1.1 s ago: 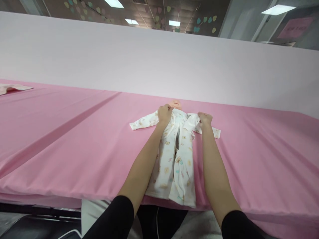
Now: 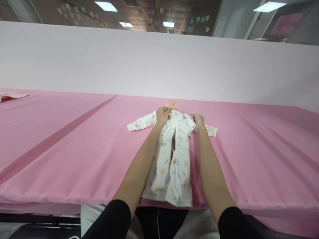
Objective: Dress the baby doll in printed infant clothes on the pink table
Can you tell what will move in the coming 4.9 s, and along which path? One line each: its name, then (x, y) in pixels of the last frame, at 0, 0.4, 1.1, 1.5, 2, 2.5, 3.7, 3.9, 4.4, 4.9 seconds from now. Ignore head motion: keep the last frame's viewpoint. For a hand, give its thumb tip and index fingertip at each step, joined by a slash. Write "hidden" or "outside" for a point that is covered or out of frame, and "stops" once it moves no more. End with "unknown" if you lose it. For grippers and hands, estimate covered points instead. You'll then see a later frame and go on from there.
left hand: (172, 108)/(171, 111) (172, 110)/(172, 111) (175, 111)/(176, 112) (174, 110)/(177, 112) (173, 111)/(177, 110) (173, 111)/(177, 112) (173, 113)/(174, 111) (172, 114)/(174, 110) (173, 114)/(175, 111) (173, 118)/(175, 117)
right hand: (192, 117)/(189, 116) (189, 116)/(189, 116) (179, 110)/(177, 105) (178, 111)/(177, 109) (180, 111)/(179, 108) (177, 112)/(178, 106) (176, 114)/(177, 110) (176, 114)/(178, 110) (177, 112)/(180, 110) (182, 119)/(181, 121)

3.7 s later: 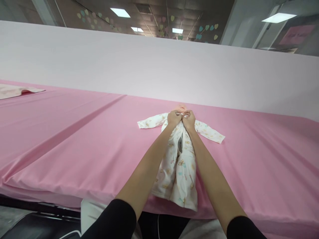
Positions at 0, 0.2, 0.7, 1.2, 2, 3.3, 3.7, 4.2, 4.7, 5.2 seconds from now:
left hand: (180, 116)/(182, 113) (179, 116)/(182, 113) (180, 116)/(182, 114) (180, 121)/(183, 120) (182, 121)/(181, 119) (179, 120)/(181, 117) (179, 120)/(179, 117) (176, 126)/(180, 126) (178, 130)/(178, 130) (182, 128)/(182, 129)
right hand: (183, 117)/(185, 113) (183, 116)/(185, 113) (184, 115)/(187, 113) (190, 122)/(188, 124) (184, 117)/(183, 120) (181, 120)/(180, 122) (182, 121)/(181, 123) (188, 126)/(186, 127) (189, 131)/(189, 130) (186, 125)/(186, 126)

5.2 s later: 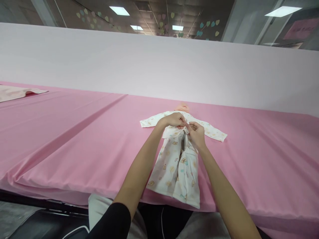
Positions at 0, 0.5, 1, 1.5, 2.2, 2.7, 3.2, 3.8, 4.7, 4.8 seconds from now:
printed white baby shirt: (179, 129) (181, 129) (180, 131) (182, 128) (180, 122) stops
printed white baby pants: (178, 168) (178, 168) (178, 168) (178, 168) (178, 168) (178, 166) (181, 163) (181, 163) (176, 160) (176, 161)
left hand: (185, 127)/(185, 127) (183, 128)/(184, 127) (186, 128)/(186, 124) (182, 129)/(186, 124) (178, 133)/(173, 127) (180, 136)/(170, 122) (181, 138)/(173, 125) (168, 143)/(171, 132) (175, 156)/(189, 154) (174, 158)/(190, 154)
right hand: (188, 124)/(188, 125) (185, 126)/(184, 128) (184, 130)/(184, 130) (185, 130)/(184, 131) (186, 128)/(185, 128) (190, 127)/(191, 122) (191, 127)/(191, 122) (196, 143)/(197, 133) (184, 183)/(171, 153) (185, 182)/(171, 155)

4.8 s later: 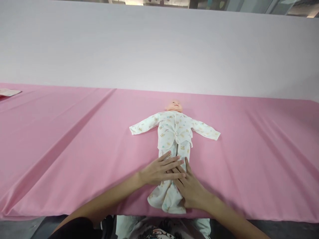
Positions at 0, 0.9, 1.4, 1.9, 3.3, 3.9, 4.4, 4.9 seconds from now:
left hand: (169, 174)/(185, 174) (178, 201)/(186, 208) (176, 201)/(183, 204) (171, 220)/(185, 218) (172, 115)/(174, 116) (173, 113)/(174, 116) (177, 112)/(179, 115) (174, 124)/(176, 113)
right hand: (180, 196)/(166, 172) (182, 191)/(192, 176) (185, 200)/(189, 181) (185, 220)/(188, 182) (178, 116)/(176, 109) (178, 115)/(177, 110) (181, 115)/(180, 112) (179, 124)/(176, 125)

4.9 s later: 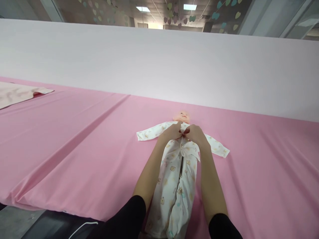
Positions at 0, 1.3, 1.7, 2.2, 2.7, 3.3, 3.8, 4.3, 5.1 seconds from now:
left hand: (181, 135)/(184, 124) (185, 134)/(188, 126) (181, 144)/(184, 138) (179, 144)/(188, 134) (182, 144)/(188, 135) (181, 139)/(186, 132) (181, 140)/(179, 140) (179, 143)/(181, 144) (181, 136)/(183, 135)
right hand: (186, 136)/(183, 137) (189, 138)/(188, 142) (184, 148)/(182, 147) (183, 148)/(184, 147) (185, 146)/(185, 147) (185, 141)/(186, 145) (186, 142)/(187, 145) (183, 146)/(184, 147) (185, 136)/(184, 139)

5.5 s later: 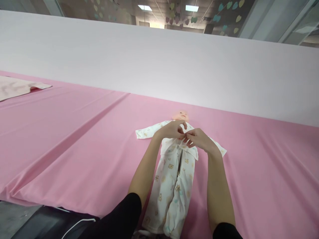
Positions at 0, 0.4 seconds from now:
left hand: (184, 137)/(186, 131) (174, 137)/(176, 132)

